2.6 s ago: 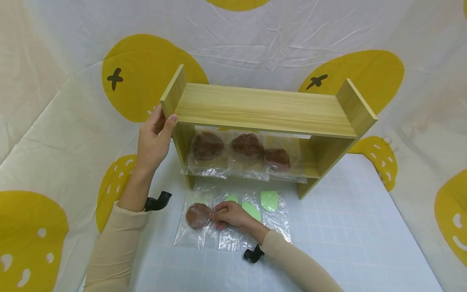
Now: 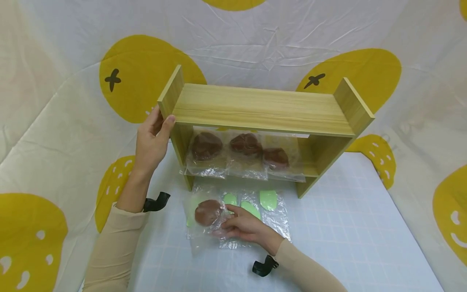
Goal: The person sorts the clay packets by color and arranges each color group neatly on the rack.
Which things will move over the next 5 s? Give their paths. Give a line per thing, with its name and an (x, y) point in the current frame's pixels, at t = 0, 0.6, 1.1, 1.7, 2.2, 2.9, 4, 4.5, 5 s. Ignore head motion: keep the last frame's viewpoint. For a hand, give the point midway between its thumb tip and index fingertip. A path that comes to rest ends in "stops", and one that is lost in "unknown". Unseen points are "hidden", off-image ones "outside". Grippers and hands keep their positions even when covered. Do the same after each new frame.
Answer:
brown clay packet: (207, 215) (218, 218) (227, 209) (271, 180) (301, 170) (302, 171) (301, 160) stops
right hand: (219, 218) (231, 221) (245, 210) (288, 186) (315, 178) (311, 188) (312, 183) (311, 179) (308, 191)

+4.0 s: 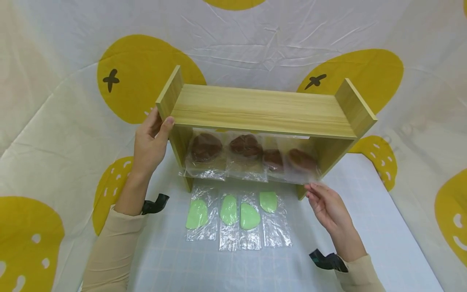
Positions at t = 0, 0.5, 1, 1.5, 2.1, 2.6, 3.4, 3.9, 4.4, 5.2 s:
wide green clay packet: (274, 217) (274, 217) (274, 217) (274, 217) (274, 217) (274, 217) (271, 219) (270, 218) (271, 220) (265, 236)
right hand: (312, 185) (312, 181) (309, 194) (298, 203) (293, 213) (287, 212) (284, 213) (278, 216) (281, 220) (277, 227)

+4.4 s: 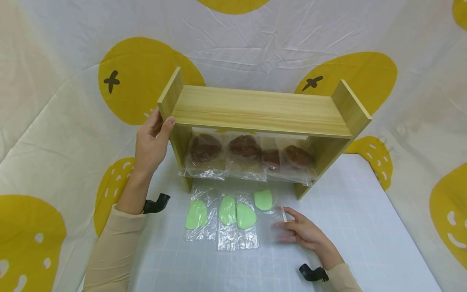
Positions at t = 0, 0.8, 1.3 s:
wide green clay packet: (271, 215) (264, 222) (258, 217)

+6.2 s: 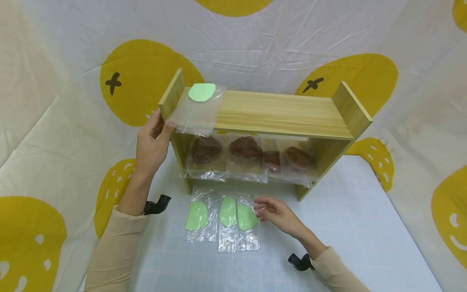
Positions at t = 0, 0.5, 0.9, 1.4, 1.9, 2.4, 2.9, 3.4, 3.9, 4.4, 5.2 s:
triangular green clay packet: (247, 221) (247, 221) (247, 221) (245, 222) (244, 222) (244, 223) (244, 223) (247, 222) (248, 223) (248, 220) (259, 165)
right hand: (257, 208) (259, 202) (257, 200) (251, 203) (246, 204) (250, 213) (250, 220) (253, 220) (254, 222) (259, 217) (270, 167)

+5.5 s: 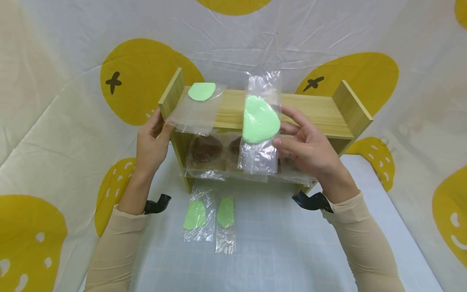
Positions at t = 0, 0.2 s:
triangular green clay packet: (260, 122) (253, 104)
right hand: (274, 123) (266, 103)

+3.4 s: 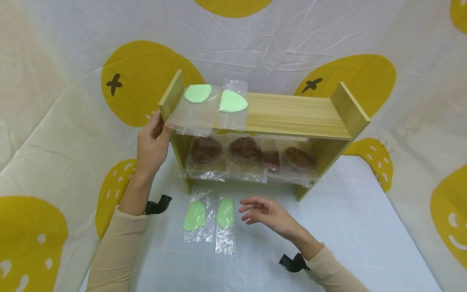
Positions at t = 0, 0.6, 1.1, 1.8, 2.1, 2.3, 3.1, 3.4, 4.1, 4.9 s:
right hand: (243, 210) (241, 204) (235, 196) (232, 199) (232, 200) (232, 200) (233, 199) (231, 208) (229, 218) (231, 219)

